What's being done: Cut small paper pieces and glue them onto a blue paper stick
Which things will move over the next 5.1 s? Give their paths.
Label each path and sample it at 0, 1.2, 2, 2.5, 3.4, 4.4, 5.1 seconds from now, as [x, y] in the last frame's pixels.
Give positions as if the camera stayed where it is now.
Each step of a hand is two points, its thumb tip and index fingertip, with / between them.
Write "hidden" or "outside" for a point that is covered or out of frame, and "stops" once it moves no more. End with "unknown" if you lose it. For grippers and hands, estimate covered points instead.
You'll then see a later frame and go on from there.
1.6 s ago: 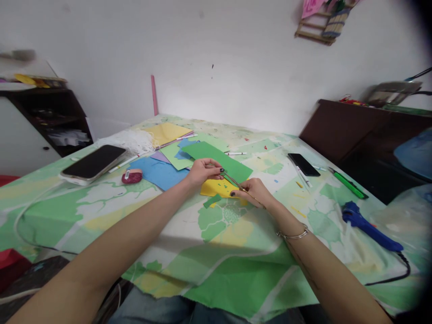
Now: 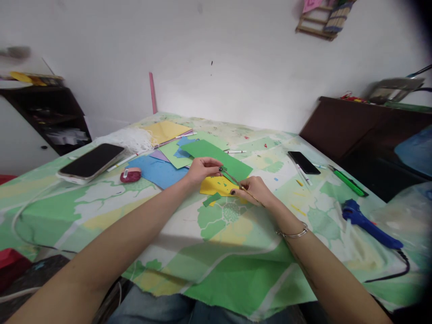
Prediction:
metal scissors: [239, 185] [239, 186] [239, 186] [239, 186] [239, 186] [244, 179] [244, 177]
small green paper piece: [223, 169] [222, 170] [222, 169] [222, 169] [223, 170] [225, 170] [233, 182]
left hand: [223, 169]/[221, 166] [221, 168]/[220, 165] [221, 169]/[221, 166] [222, 168]/[221, 166] [223, 169]/[222, 165] [225, 170]/[224, 167] [234, 181]/[231, 179]
right hand: [232, 191]/[248, 195] [230, 192]/[249, 194] [230, 194]/[249, 195] [232, 192]/[250, 194] [231, 193]/[250, 195] [234, 184]/[248, 191] [238, 181]/[240, 186]

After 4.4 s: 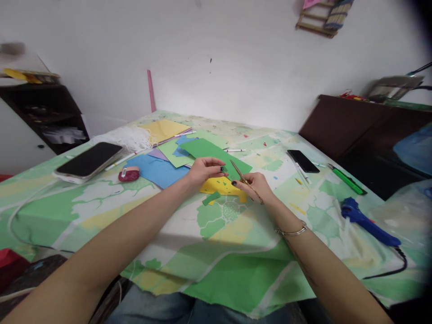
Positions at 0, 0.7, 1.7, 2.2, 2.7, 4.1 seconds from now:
small green paper piece: [225, 169] [232, 181] [229, 169] stops
left hand: [224, 169]/[224, 165] [233, 180]/[231, 178] [229, 170]/[227, 167] stops
right hand: [233, 183]/[248, 190] [237, 180]/[240, 185] [233, 184]/[243, 191] stops

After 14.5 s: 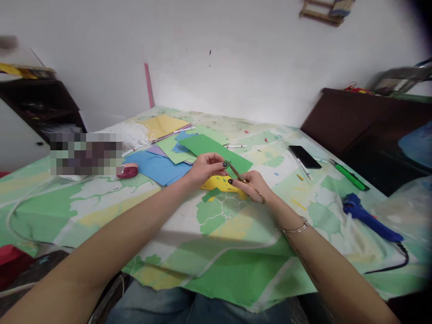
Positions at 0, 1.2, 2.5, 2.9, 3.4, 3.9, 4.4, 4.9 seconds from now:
metal scissors: [242, 179] [240, 180] [240, 181] [240, 180] [240, 181] [241, 178] [233, 182] [233, 183]
right hand: [230, 181]/[247, 189] [229, 183]/[246, 190] [231, 183]/[248, 190] [231, 183]/[248, 189] [230, 183]/[247, 190] [233, 180]/[247, 189] [228, 187]/[236, 197] [228, 189]/[236, 199]

